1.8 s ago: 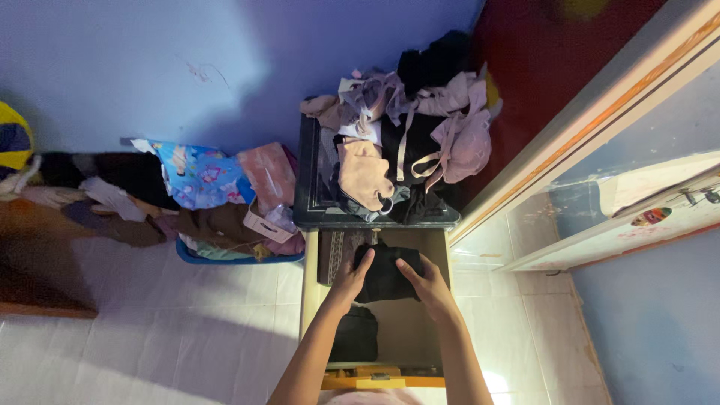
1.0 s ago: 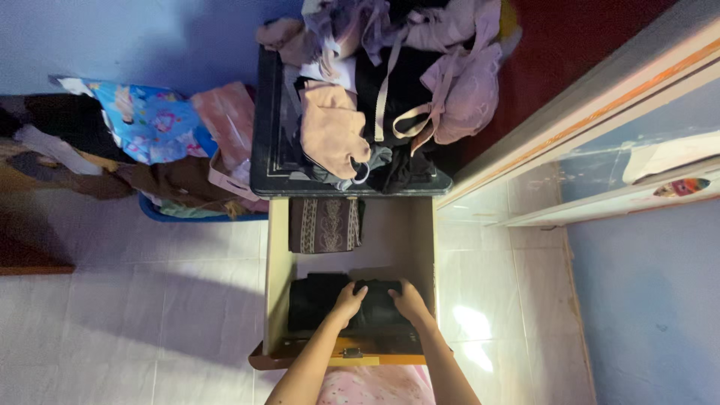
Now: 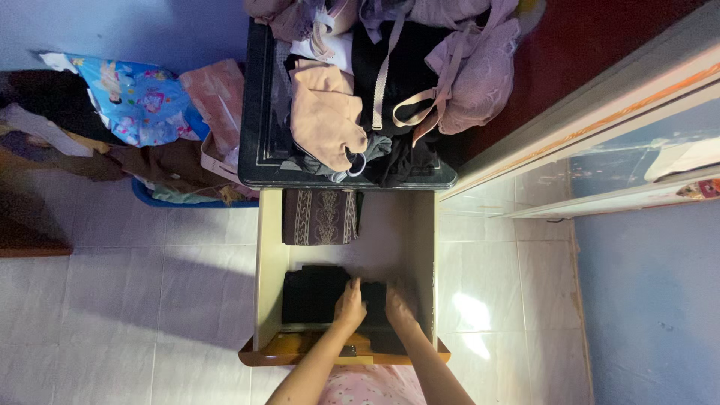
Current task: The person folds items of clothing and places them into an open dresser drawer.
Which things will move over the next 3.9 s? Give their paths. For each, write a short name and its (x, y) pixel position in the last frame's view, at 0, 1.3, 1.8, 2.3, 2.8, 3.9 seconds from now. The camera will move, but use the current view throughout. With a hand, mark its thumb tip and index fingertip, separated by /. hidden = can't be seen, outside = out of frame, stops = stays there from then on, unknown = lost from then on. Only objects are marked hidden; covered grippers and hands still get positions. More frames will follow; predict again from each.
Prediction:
pink lace bra: (477, 82) (477, 82) (477, 82) (477, 82) (483, 79) (454, 96)
left hand: (366, 299)/(359, 270) (343, 297)/(342, 288) (317, 238)/(316, 218) (344, 161)/(347, 134) (388, 127)/(390, 98) (411, 154)/(419, 118)
right hand: (393, 290)/(389, 277) (357, 297)/(357, 290) (335, 249)/(334, 235) (366, 169)/(370, 151) (452, 98)/(473, 75) (434, 122)/(464, 97)

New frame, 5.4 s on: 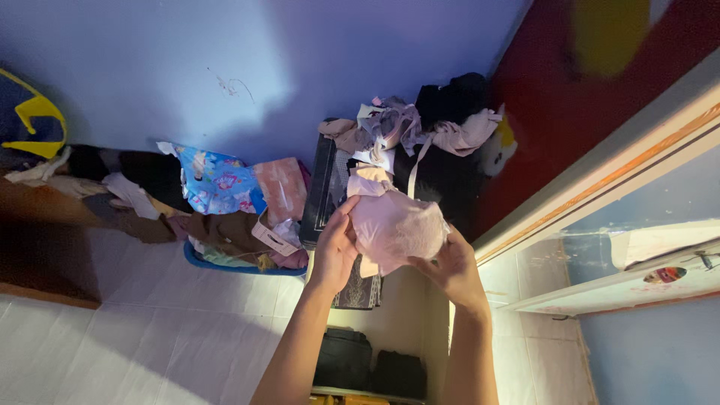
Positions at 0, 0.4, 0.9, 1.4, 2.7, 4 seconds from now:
pink lace bra: (396, 230) (398, 230) (389, 247) (389, 281) (378, 261) (374, 265)
left hand: (342, 216)/(358, 198) (382, 241)/(367, 204) (368, 221)/(367, 210) (372, 236)/(358, 226) (370, 244)/(372, 245) (377, 270)/(375, 255)
right hand: (412, 263)/(422, 224) (406, 251)/(415, 220) (399, 233)/(408, 224) (376, 270)/(383, 254) (405, 234)/(402, 239) (392, 237)/(395, 252)

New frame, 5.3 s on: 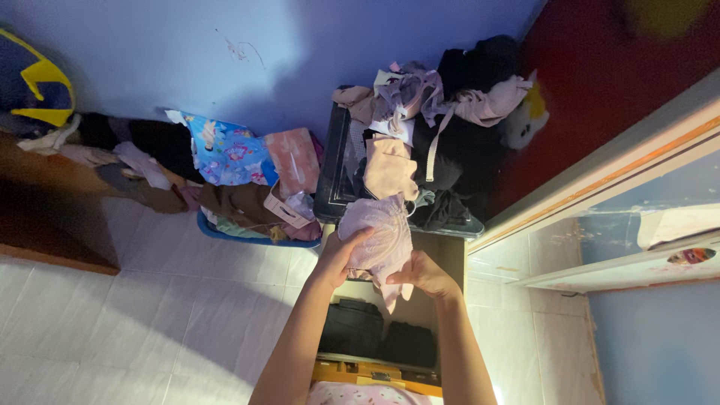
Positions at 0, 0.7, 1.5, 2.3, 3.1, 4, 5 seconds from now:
left hand: (369, 231)/(371, 225) (363, 229)/(363, 222) (377, 244)/(375, 227) (383, 244)/(382, 233) (366, 233)/(363, 222) (378, 251)/(379, 253) (378, 243)/(365, 221)
right hand: (388, 282)/(383, 260) (386, 270)/(385, 259) (390, 273)/(391, 256) (433, 263)/(372, 260) (394, 275)/(395, 260) (391, 264)/(392, 251) (414, 255)/(392, 245)

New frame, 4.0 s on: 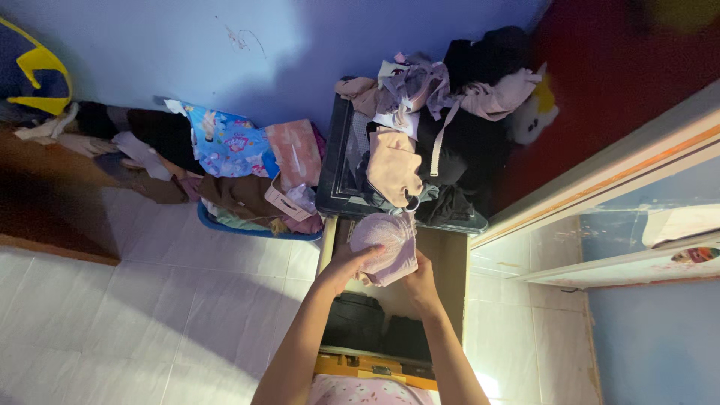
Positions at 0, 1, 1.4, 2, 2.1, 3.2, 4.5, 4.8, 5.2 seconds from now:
pink lace bra: (384, 245) (379, 236) (389, 241) (383, 243) (383, 243) (382, 249) (384, 252) (383, 238) (383, 229)
left hand: (379, 249)/(380, 250) (380, 240)/(367, 218) (376, 277)/(379, 245) (369, 245)/(372, 236) (362, 241)/(370, 235) (350, 231)/(368, 233) (373, 248)/(379, 245) (362, 241)/(372, 237) (380, 256)/(384, 244)
right hand: (393, 262)/(393, 248) (415, 252)/(394, 243) (399, 240)/(397, 242) (391, 241)/(386, 241) (391, 242)/(386, 241) (391, 256)/(393, 240) (419, 245)/(406, 264) (437, 238)/(403, 232) (391, 246)/(394, 233)

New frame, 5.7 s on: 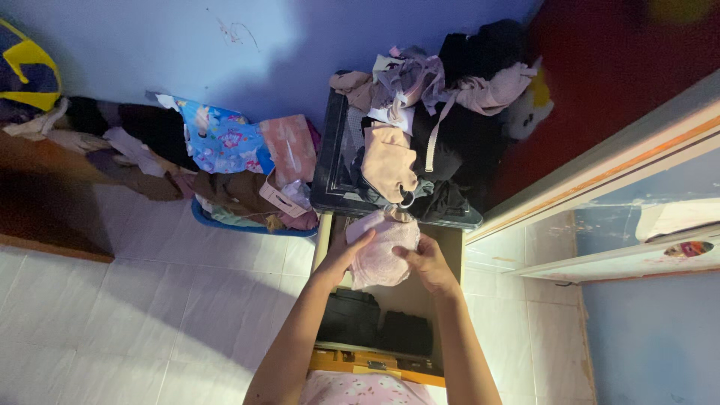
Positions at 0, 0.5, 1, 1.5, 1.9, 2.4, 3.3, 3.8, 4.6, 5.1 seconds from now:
pink lace bra: (382, 249) (380, 231) (377, 240) (389, 245) (385, 251) (381, 250) (393, 243) (408, 263) (409, 245) (413, 244)
left hand: (367, 235)/(360, 220) (356, 223)/(357, 216) (340, 221)/(352, 216) (366, 225)/(364, 211) (379, 224)/(376, 226) (353, 217)/(363, 211) (389, 253)/(382, 237) (388, 261)/(391, 256) (402, 251)/(391, 242) (403, 258)/(399, 233)
right hand: (399, 248)/(397, 234) (399, 234)/(402, 223) (394, 239)/(396, 224) (405, 234)/(403, 228) (389, 236)/(390, 231) (404, 224)/(396, 229) (402, 246)/(411, 226) (416, 256)/(426, 245) (413, 237)/(419, 222) (410, 243)/(412, 229)

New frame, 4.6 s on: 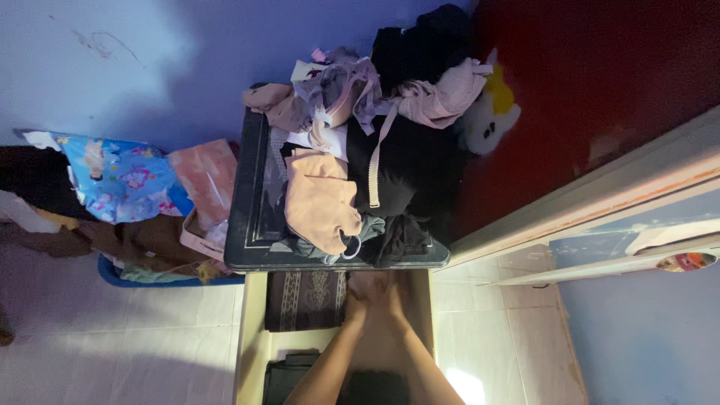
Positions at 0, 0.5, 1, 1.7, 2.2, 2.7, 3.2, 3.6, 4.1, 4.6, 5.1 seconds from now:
pink lace bra: (372, 285) (376, 285) (383, 285) (388, 290) stops
lavender padded bra: (340, 90) (340, 90) (340, 90) (340, 90) (340, 90) (340, 90) (340, 90) (322, 108) (301, 246) (325, 308) (309, 328)
left hand: (365, 288)/(353, 276) (367, 298)/(359, 269) (368, 294)/(366, 262) (359, 313)/(358, 288) (328, 330)/(323, 299) (322, 261)/(310, 225) (337, 168)/(320, 127) (323, 154)/(311, 136) (236, 239)/(262, 229) (275, 289)/(285, 300) (260, 288)/(282, 295)
right hand: (374, 280)/(379, 258) (371, 287)/(373, 266) (380, 272)/(391, 266) (368, 321)/(374, 298) (345, 342)/(348, 316) (340, 261)/(345, 235) (348, 178)/(355, 153) (339, 195)/(347, 166) (370, 285)/(386, 252) (389, 272)/(372, 273) (338, 367)/(364, 313)

